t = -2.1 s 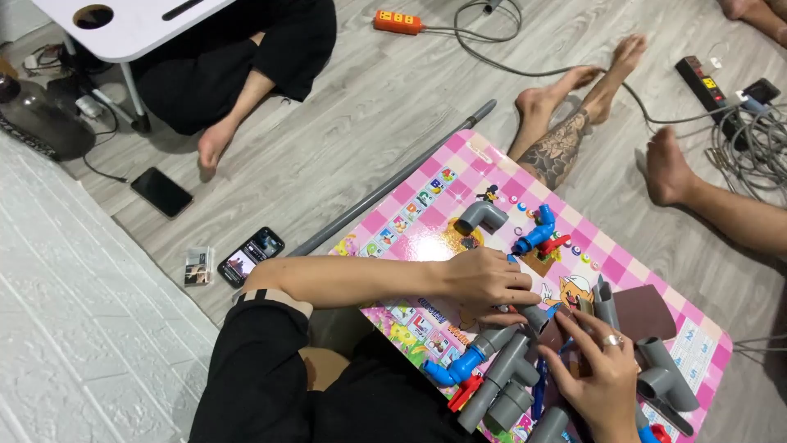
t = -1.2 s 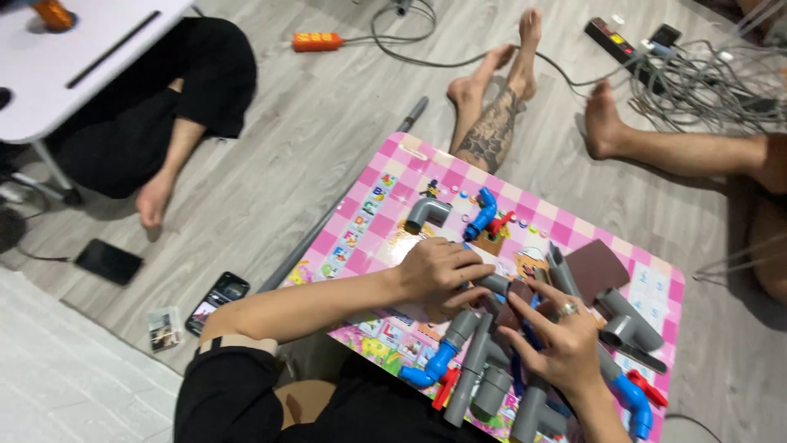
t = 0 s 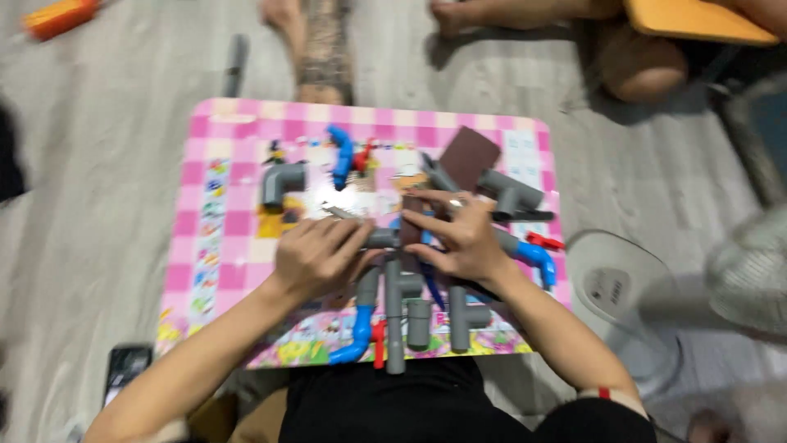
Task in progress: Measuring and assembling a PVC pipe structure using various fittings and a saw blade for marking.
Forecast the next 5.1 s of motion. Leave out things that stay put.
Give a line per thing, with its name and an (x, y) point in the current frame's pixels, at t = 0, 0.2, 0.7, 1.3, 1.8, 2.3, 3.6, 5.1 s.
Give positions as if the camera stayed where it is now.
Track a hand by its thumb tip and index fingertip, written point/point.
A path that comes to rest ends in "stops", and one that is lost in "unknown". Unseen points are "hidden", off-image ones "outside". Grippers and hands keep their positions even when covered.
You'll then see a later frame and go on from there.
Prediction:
gray PVC pipe with slanted cut end: (374, 237) (361, 225) (358, 228) (352, 229) (356, 230) (351, 226) (362, 232) (362, 243)
left hand: (377, 248)/(373, 223) (368, 234)/(360, 208) (373, 235)/(360, 212) (365, 236)/(355, 212) (361, 236)/(361, 211) (364, 233)/(353, 211) (365, 243)/(357, 219) (366, 252)/(357, 228)
right hand: (407, 246)/(404, 216) (399, 251)/(394, 222) (402, 256)/(396, 229) (403, 255)/(393, 227) (408, 257)/(398, 228) (405, 257)/(397, 233) (396, 253)/(392, 223) (395, 249)/(394, 223)

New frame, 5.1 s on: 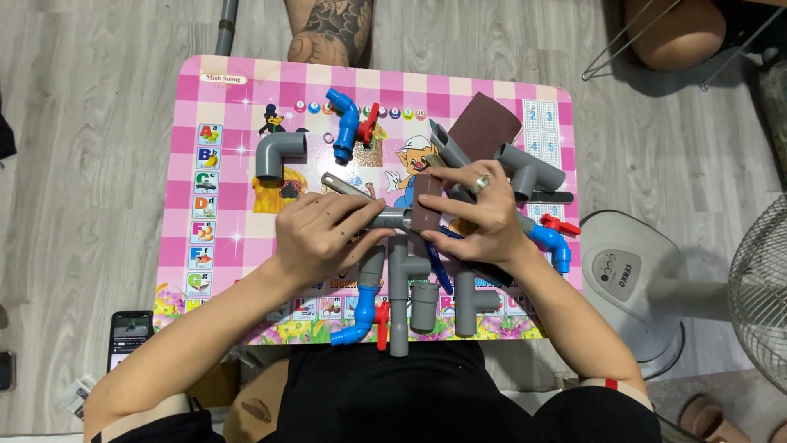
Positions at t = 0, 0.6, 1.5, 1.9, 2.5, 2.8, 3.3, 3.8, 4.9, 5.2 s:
gray PVC pipe with slanted cut end: (381, 218) (379, 210) (378, 215) (379, 216) (378, 207) (376, 205) (356, 209) (322, 207) stops
small folded brown sandpaper: (427, 203) (415, 221) (415, 220) (416, 209) (416, 211) (412, 207) (409, 214) (396, 220) (402, 222) (398, 216)
smartphone with lit screen: (129, 340) (129, 340) (129, 340) (129, 340) (129, 340) (129, 340) (129, 340) (129, 340) (56, 251) (139, 237)
left hand: (388, 229)/(381, 204) (383, 222)/(375, 200) (382, 224)/(377, 200) (384, 226)/(377, 204) (378, 221)/(372, 198) (378, 215)/(373, 192) (337, 188)/(360, 172) (108, 320)/(56, 311) (114, 261)/(69, 246) (152, 294)/(137, 226)
right hand: (419, 228)/(420, 202) (411, 249)/(403, 221) (410, 248)/(404, 218) (411, 237)/(410, 204) (411, 237)/(405, 206) (410, 231)/(404, 202) (404, 243)/(399, 209) (404, 251)/(389, 210) (398, 249)/(389, 214) (394, 247)/(388, 210)

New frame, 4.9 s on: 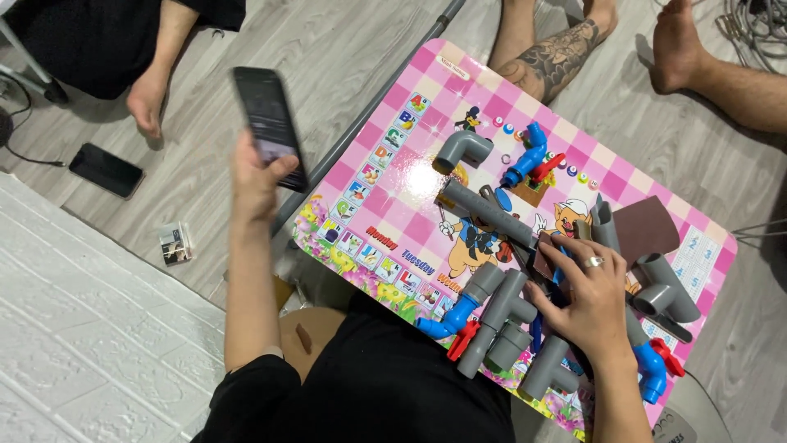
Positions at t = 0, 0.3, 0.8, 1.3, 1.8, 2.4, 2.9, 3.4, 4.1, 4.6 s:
gray PVC pipe with slanted cut end: (488, 213) (488, 213) (488, 213) (488, 213) (488, 213) (488, 213) (488, 213) (488, 213) (498, 216) (525, 214)
small folded brown sandpaper: (546, 258) (544, 252) (542, 250) (541, 250) (541, 250) (543, 249) (539, 249) (542, 250) (541, 255) (571, 248)
smartphone with lit screen: (269, 128) (371, 154) (411, 164) (423, 170) (427, 174) (409, 160) (206, 155) (233, 225) (303, 217) (303, 217)
left hand: (301, 158)/(273, 129) (358, 204)/(368, 145) (426, 233)/(398, 154) (433, 241)/(411, 170) (433, 244)/(414, 172) (407, 227)/(391, 175) (308, 220)/(300, 209) (232, 203)/(215, 215) (483, 226)/(512, 219) (513, 215)/(535, 198)
right hand: (526, 279)/(538, 245) (523, 276)/(538, 241) (522, 272)/(536, 239) (522, 273)/(535, 240) (522, 273)/(535, 240) (520, 272)/(533, 241) (539, 266)/(550, 238) (537, 268)/(549, 242) (534, 278)/(546, 257) (553, 266)/(581, 241)

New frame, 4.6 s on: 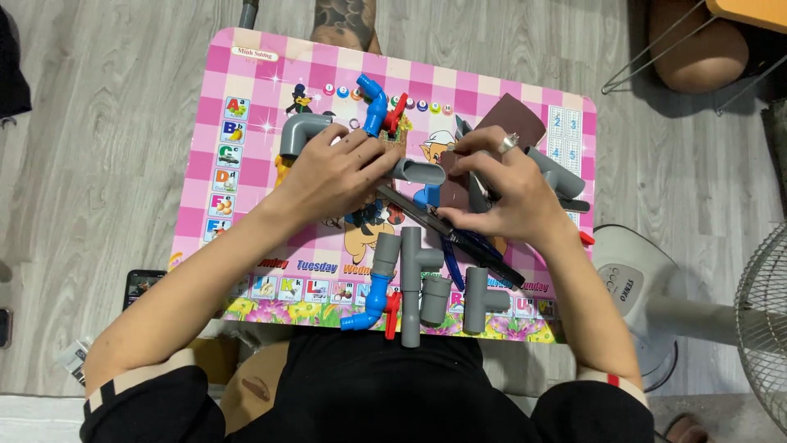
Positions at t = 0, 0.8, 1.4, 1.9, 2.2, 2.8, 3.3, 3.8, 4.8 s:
gray PVC pipe with slanted cut end: (400, 169) (361, 177) (363, 182) (361, 177) (360, 177) (362, 177) (375, 143) (369, 139) (374, 148)
small folded brown sandpaper: (454, 182) (428, 186) (435, 179) (438, 177) (424, 191) (431, 190) (451, 169) stops
saw blade with black taped handle: (445, 230) (445, 230) (445, 230) (445, 230) (445, 230) (445, 230) (431, 221) (433, 221) (434, 195)
left hand: (391, 174)/(401, 149) (395, 184)/(400, 167) (395, 184)/(400, 170) (395, 183)/(398, 166) (394, 182)/(399, 168) (393, 184)/(399, 166) (372, 158)/(378, 122) (366, 154)/(364, 113) (371, 160)/(369, 128)
right hand: (440, 209)/(453, 175) (409, 210)/(418, 183) (418, 205)/(427, 177) (416, 200)/(430, 174) (406, 213)/(416, 190) (416, 211)/(424, 184) (427, 217)/(433, 210) (435, 216)/(440, 214) (438, 201)/(423, 187)

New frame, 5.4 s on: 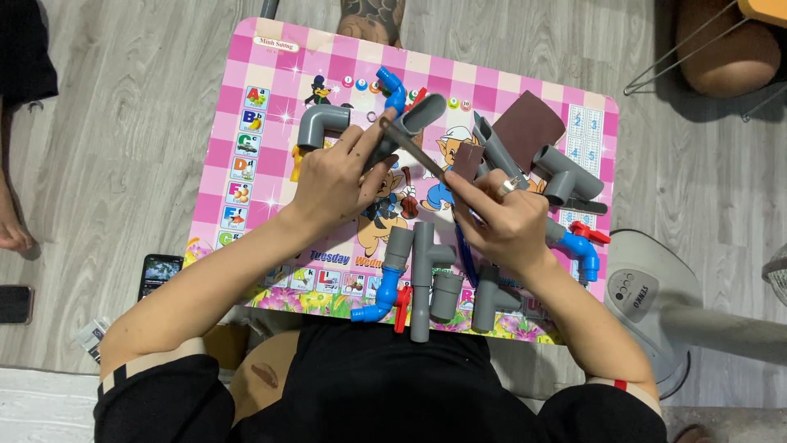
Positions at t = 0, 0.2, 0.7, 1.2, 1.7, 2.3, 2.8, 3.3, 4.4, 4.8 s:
gray PVC pipe with slanted cut end: (389, 140) (389, 140) (392, 168) (397, 170) (386, 178) stops
saw blade with black taped handle: (453, 183) (448, 186) (471, 185) (483, 167) (483, 169) (477, 173) (482, 168) (481, 166) (487, 168) (488, 159)
blue faucet with red handle and gray adapter: (389, 287) (389, 287) (389, 287) (389, 287) (387, 301) (408, 317) (411, 296) (296, 19) (359, 27) (418, 31)
gray tee fitting with attached pipe: (423, 274) (423, 274) (423, 274) (423, 274) (426, 276) (440, 265) (437, 267) (285, 63) (322, 83) (322, 83)
left hand: (391, 157)/(389, 115) (392, 160)/(382, 123) (391, 181)/(395, 150) (397, 184)/(406, 176) (389, 274)/(455, 304) (428, 276)/(457, 288) (408, 264)/(443, 252) (285, 54)/(303, 6) (348, 55)/(358, 6) (406, 48)/(417, 20)
right hand: (461, 187)/(446, 174) (449, 189)/(439, 172) (473, 182)/(466, 166) (487, 165)/(479, 156) (483, 170)/(481, 163) (481, 172)/(477, 165) (486, 167)/(485, 159) (484, 173)/(483, 158) (492, 172)/(490, 160) (494, 167)/(492, 153)

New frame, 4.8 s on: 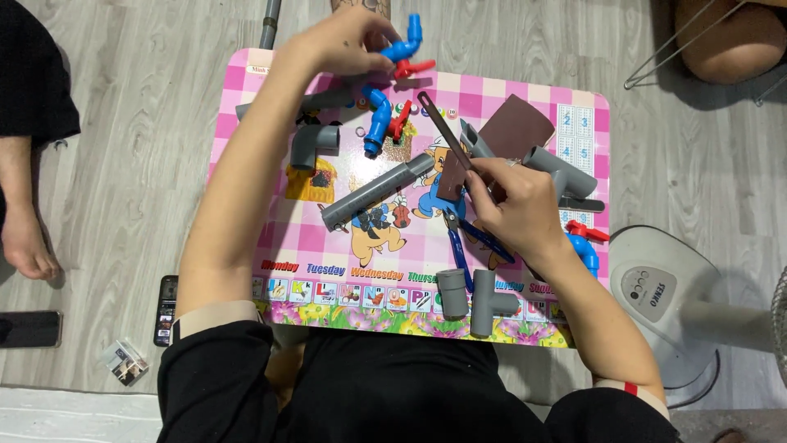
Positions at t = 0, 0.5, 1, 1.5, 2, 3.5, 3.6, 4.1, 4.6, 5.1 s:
saw blade with black taped handle: (470, 169) (469, 175) (472, 167) (473, 170) (454, 225) (432, 261) stops
blue faucet with red handle and gray adapter: (397, 52) (404, 74) (404, 78) (402, 95) stops
gray PVC tee fitting: (561, 174) (561, 174) (561, 174) (561, 174) (561, 174) (455, 98) (454, 94) (469, 96) stops
blue faucet with red handle and gray adapter: (580, 246) (580, 246) (580, 246) (580, 246) (580, 246) (580, 246) (580, 246) (567, 242) (574, 87) (550, 97)
left hand: (387, 68)/(396, 41) (391, 85)/(393, 64) (388, 92)/(402, 66) (386, 98)/(402, 79) (338, 112)/(368, 71) (342, 105)/(367, 78) (338, 100)/(364, 73) (340, 98)/(357, 61) (333, 98)/(352, 75) (344, 88)/(355, 55)
right hand: (474, 176)/(471, 163) (471, 180)/(466, 165) (474, 174)/(468, 160) (476, 176)/(471, 161) (437, 240)/(420, 230) (476, 128)/(442, 72) (489, 125)/(465, 69) (552, 253)/(548, 220) (565, 102)/(560, 71) (560, 107)/(544, 61)

